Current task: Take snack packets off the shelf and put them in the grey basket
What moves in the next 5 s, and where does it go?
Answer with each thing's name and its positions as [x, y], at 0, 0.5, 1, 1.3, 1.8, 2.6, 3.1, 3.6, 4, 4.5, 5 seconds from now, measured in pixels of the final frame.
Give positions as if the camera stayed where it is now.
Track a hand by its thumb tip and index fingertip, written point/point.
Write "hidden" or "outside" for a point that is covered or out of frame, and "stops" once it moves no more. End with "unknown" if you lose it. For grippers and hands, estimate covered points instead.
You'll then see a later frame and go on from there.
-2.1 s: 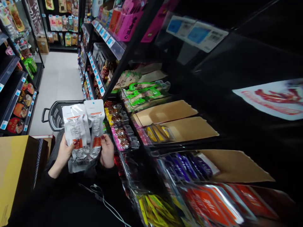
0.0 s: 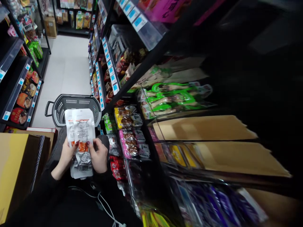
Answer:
stack of white and orange snack packets: [81, 141] [82, 147] [79, 147] [76, 145] [72, 145] [72, 144] [67, 142] [66, 142] [78, 142] [77, 143] [73, 140]
white and orange snack packet: hidden [98, 140] [105, 135] [106, 132] [108, 138] [109, 136] [93, 136] [84, 117] stops
white and orange snack packet: hidden hidden hidden hidden hidden hidden hidden hidden hidden [94, 140] [129, 145]
left hand: [78, 141]/[76, 134] [83, 146]/[82, 135] [81, 146]/[77, 134] [77, 144]/[73, 132] [74, 142]/[70, 131] [73, 142]/[69, 132] [68, 140]/[64, 131] [68, 139]/[63, 130] [81, 146]/[74, 132] [81, 142]/[80, 133] [71, 137]/[69, 129]
right hand: [89, 141]/[89, 145] [102, 147]/[100, 149] [111, 137]/[111, 141] [113, 131]/[114, 137] [116, 149]/[115, 156] [117, 142]/[113, 145] [98, 134]/[97, 131] [85, 120]/[84, 122] [86, 141]/[87, 146] [100, 136]/[100, 145] [121, 134]/[114, 141]

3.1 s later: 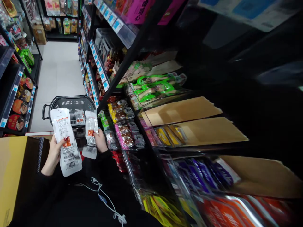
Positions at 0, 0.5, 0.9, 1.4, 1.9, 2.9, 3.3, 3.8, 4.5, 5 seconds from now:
stack of white and orange snack packets: [66, 141] [64, 141] [75, 139] [75, 139] [70, 137] [69, 136] [68, 136] [61, 136] [70, 137] [80, 141]
white and orange snack packet: [90, 134] [80, 117] [80, 117] [80, 117] [80, 117] [80, 117] [80, 117] [80, 117] hidden hidden
white and orange snack packet: hidden hidden hidden [89, 133] [121, 134] [118, 126] [121, 139] [92, 133] [80, 117] [80, 117]
left hand: [66, 138]/[62, 131] [66, 138]/[60, 131] [78, 141]/[71, 130] [77, 138]/[77, 131] [69, 135]/[66, 128] [68, 135]/[65, 129] [66, 135]/[63, 127] [60, 134]/[57, 127] [69, 134]/[68, 130] [81, 140]/[79, 133]
right hand: [94, 131]/[93, 128] [81, 119]/[81, 121] [82, 136]/[84, 141] [95, 130]/[96, 138] [113, 126]/[108, 133] [110, 117]/[105, 126] [117, 136]/[107, 139] [93, 128]/[92, 126] [78, 138]/[79, 136] [85, 136]/[87, 143]

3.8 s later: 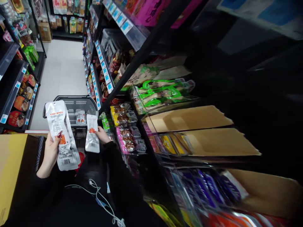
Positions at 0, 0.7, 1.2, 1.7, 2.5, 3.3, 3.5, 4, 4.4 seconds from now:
stack of white and orange snack packets: [62, 136] [71, 137] [80, 142] [73, 138] [67, 135] [59, 136] [66, 135] [91, 136] [115, 131]
white and orange snack packet: [92, 134] [82, 117] [82, 117] [82, 117] [82, 117] hidden hidden hidden hidden
white and orange snack packet: hidden hidden [80, 139] [89, 134] [105, 125] [83, 116] stops
left hand: [61, 133]/[58, 126] [70, 135]/[69, 130] [82, 141]/[80, 134] [72, 135]/[71, 130] [67, 134]/[65, 129] [62, 136]/[59, 130] [68, 136]/[65, 129] [81, 135]/[84, 131] [67, 141]/[59, 134]
right hand: [94, 129]/[93, 126] [79, 139]/[80, 137] [86, 137]/[88, 144] unknown

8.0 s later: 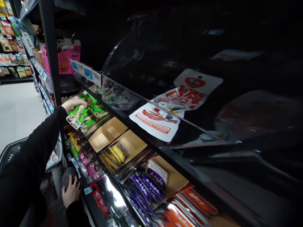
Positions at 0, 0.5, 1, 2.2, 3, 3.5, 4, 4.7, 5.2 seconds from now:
green chicken-foot snack packets: hidden [42, 180] outside outside outside outside [6, 212] outside outside
green chicken-foot snack packet: hidden hidden [40, 197] [37, 224] [34, 157] hidden hidden hidden hidden
green chicken-foot snack packet: hidden hidden hidden hidden hidden hidden outside [12, 203] [35, 196]
right hand: [64, 190]/[70, 174] [64, 178]/[66, 173] [35, 190]/[43, 181] [39, 190]/[53, 174] [38, 149]/[43, 142] outside [27, 201]/[30, 203] [42, 185]/[45, 186] [51, 180]/[50, 183]

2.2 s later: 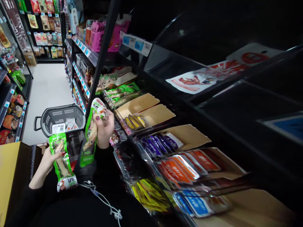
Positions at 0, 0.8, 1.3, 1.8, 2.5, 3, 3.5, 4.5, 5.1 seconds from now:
green chicken-foot snack packets: [62, 159] [55, 149] [57, 138] [62, 136] [57, 139] [48, 142] [56, 140] [75, 135] [72, 132]
green chicken-foot snack packet: [92, 132] [68, 118] hidden hidden hidden hidden hidden hidden hidden
green chicken-foot snack packet: hidden hidden hidden [67, 130] [80, 120] [76, 135] [58, 122] stops
left hand: [65, 152]/[62, 145] [56, 144]/[53, 141] [62, 139]/[59, 137] [63, 134]/[66, 138] [56, 135]/[57, 137] [46, 137]/[47, 140] unknown
right hand: [96, 116]/[101, 113] [72, 113]/[75, 110] [62, 151]/[65, 147] [74, 134]/[74, 136] [86, 126]/[86, 128] [81, 134]/[81, 136] [68, 133]/[69, 135] [82, 125]/[79, 121] [75, 132]/[76, 137]

